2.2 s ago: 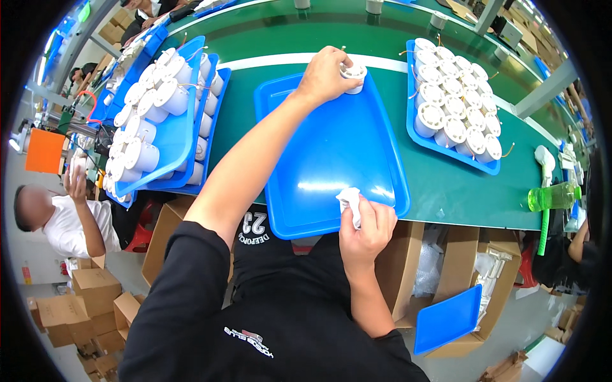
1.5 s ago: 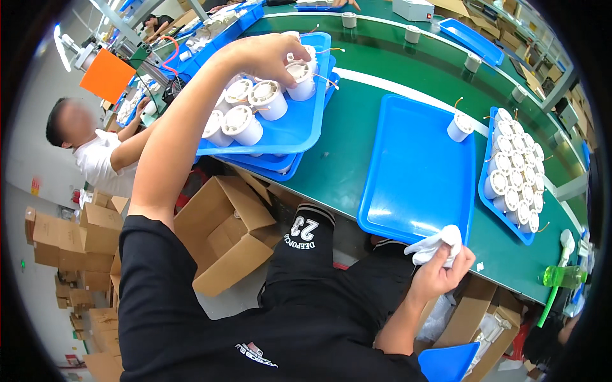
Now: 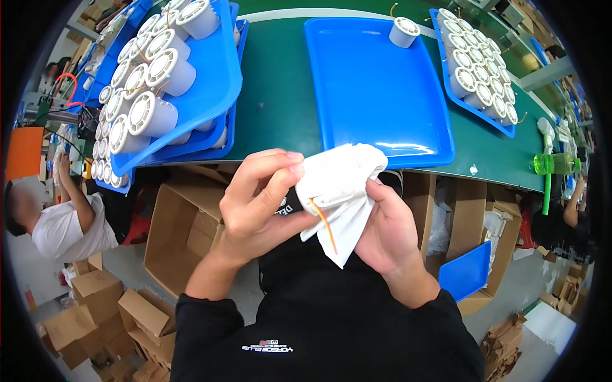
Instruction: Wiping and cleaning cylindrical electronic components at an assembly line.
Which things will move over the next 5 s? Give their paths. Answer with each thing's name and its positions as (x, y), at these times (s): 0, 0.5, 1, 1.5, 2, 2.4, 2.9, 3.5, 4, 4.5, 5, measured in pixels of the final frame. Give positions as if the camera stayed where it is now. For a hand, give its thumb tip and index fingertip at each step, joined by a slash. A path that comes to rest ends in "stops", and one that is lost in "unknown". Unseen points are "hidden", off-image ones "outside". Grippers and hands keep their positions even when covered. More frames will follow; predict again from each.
white wiping cloth: (346, 196) (481, 186) (353, 198) (415, 162) (412, 161) (412, 165) (419, 168) (437, 174) (446, 176) (454, 176) (457, 181)
white cylindrical component with wire: (320, 183) (327, 173) (334, 191) (329, 164) (312, 150) (283, 150) (255, 222) (381, 139) (398, 105) (381, 57) (372, 29)
left hand: (315, 203)/(307, 170) (320, 197)/(306, 162) (343, 216)/(323, 172) (305, 179)/(317, 159) (273, 158)/(327, 151) (263, 160)/(318, 148) (246, 177)/(294, 230) (372, 168)/(357, 114) (385, 107)/(372, 87) (378, 55)/(354, 40) (382, 33)/(366, 14)
right hand: (368, 177)/(337, 162) (506, 190)/(491, 145) (355, 194)/(350, 166) (440, 163)/(431, 141) (430, 159)/(425, 139) (431, 164)/(425, 145) (444, 167)/(437, 148) (456, 173)/(452, 157) (465, 178)/(459, 159) (474, 179)/(467, 161) (475, 183)/(469, 167)

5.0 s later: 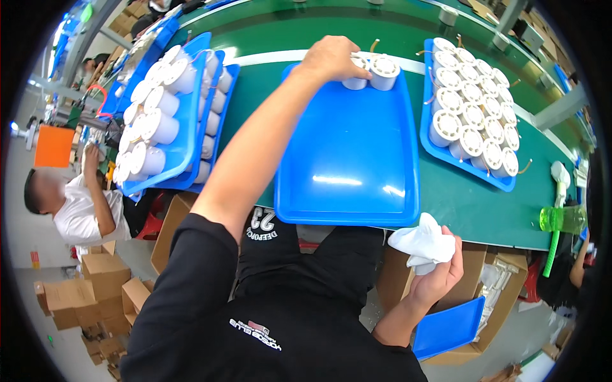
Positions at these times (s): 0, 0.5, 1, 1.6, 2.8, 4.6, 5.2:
white wiping cloth: (424, 243) (418, 244) (370, 236) (282, 218) (301, 236) (308, 251) (314, 240)
white cylindrical component with wire: (161, 126) (161, 126) (168, 123) (235, 208) (292, 240) (288, 228) (289, 218)
left hand: (367, 75)/(354, 53) (254, 99)/(245, 70) (168, 125)/(157, 104) (219, 219)/(219, 178) (279, 249)/(274, 229) (289, 259)/(267, 213) (253, 220)/(295, 213)
right hand: (445, 248)/(443, 229) (440, 248)/(436, 228) (397, 238)/(393, 215) (301, 230)/(302, 203) (292, 241)/(309, 203) (297, 246)/(311, 241) (310, 235)/(315, 230)

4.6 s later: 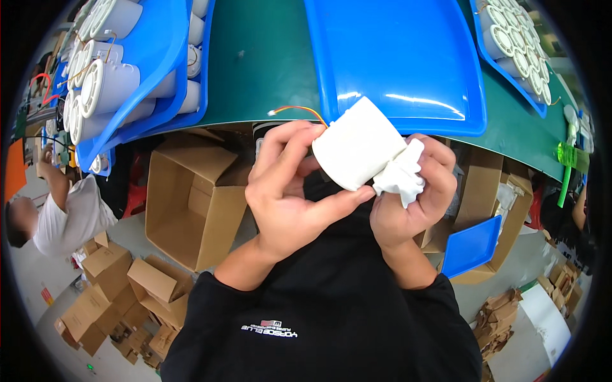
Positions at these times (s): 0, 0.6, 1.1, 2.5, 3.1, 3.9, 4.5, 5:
white wiping cloth: (402, 174) (391, 157) (403, 114) (473, 116) (495, 147) (486, 152) (470, 139) (420, 105)
white cylindrical component with wire: (359, 143) (354, 128) (337, 113) (398, 122) (402, 28) outside stops
white cylindrical component with wire: (110, 88) (110, 88) (110, 88) (110, 88) (110, 88) (102, 68) (96, 48) (380, 89)
left hand: (363, 189)/(325, 123) (309, 137)/(355, 121) (280, 109)/(363, 119) (342, 118)/(418, 137) (390, 25)/(364, 2) outside (84, 96)/(76, 32) (383, 124)/(363, 49)
right hand: (377, 169)/(409, 158) (381, 151)/(392, 143) (389, 108)/(401, 107) (463, 109)/(486, 99) (491, 139)/(505, 136) (491, 143)/(493, 138) (485, 132)/(487, 112) (400, 97)/(484, 107)

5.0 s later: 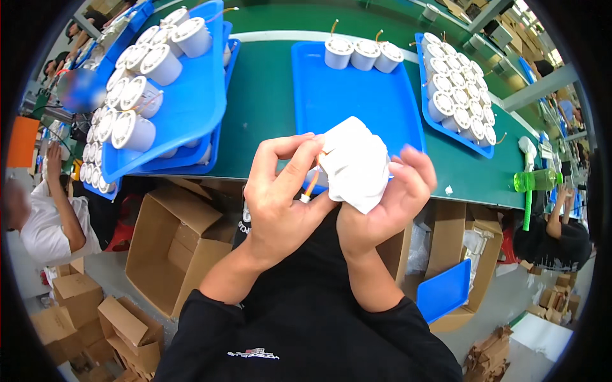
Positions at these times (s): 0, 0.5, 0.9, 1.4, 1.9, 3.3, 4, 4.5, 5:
white wiping cloth: (357, 164) (364, 176) (376, 211) (383, 184) (383, 158) (386, 183) (348, 213) (386, 173) (391, 199)
white cylindrical component with wire: (335, 158) (348, 182) (353, 208) (346, 187) (350, 210) (323, 198) (317, 189) (322, 193) (299, 172)
left hand: (339, 180)/(324, 135) (353, 201)/(340, 157) (346, 236)/(336, 184) (347, 219)/(334, 180) (338, 234)/(341, 199) (320, 229)/(313, 192) (323, 218)/(306, 182) (326, 221)/(309, 187) (258, 179)/(305, 179)
right hand: (347, 161)/(394, 158) (369, 185)/(370, 156) (353, 216)/(363, 150) (373, 170)/(356, 148) (389, 146)/(366, 146) (391, 182)/(381, 163) (342, 215)/(351, 195) (384, 172)/(393, 157) (403, 186)/(394, 185)

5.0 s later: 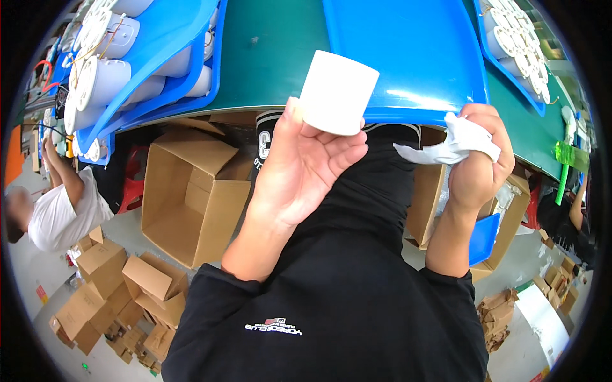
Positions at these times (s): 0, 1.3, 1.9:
white wiping cloth: (457, 141) (463, 166) (479, 178)
white cylindrical component with wire: (338, 93) (426, 124) (428, 153)
left hand: (276, 104)/(343, 102) (394, 146)/(401, 105) (386, 173)/(437, 207)
right hand: (473, 128)/(464, 124) (481, 147)/(473, 151) (476, 162)/(490, 154)

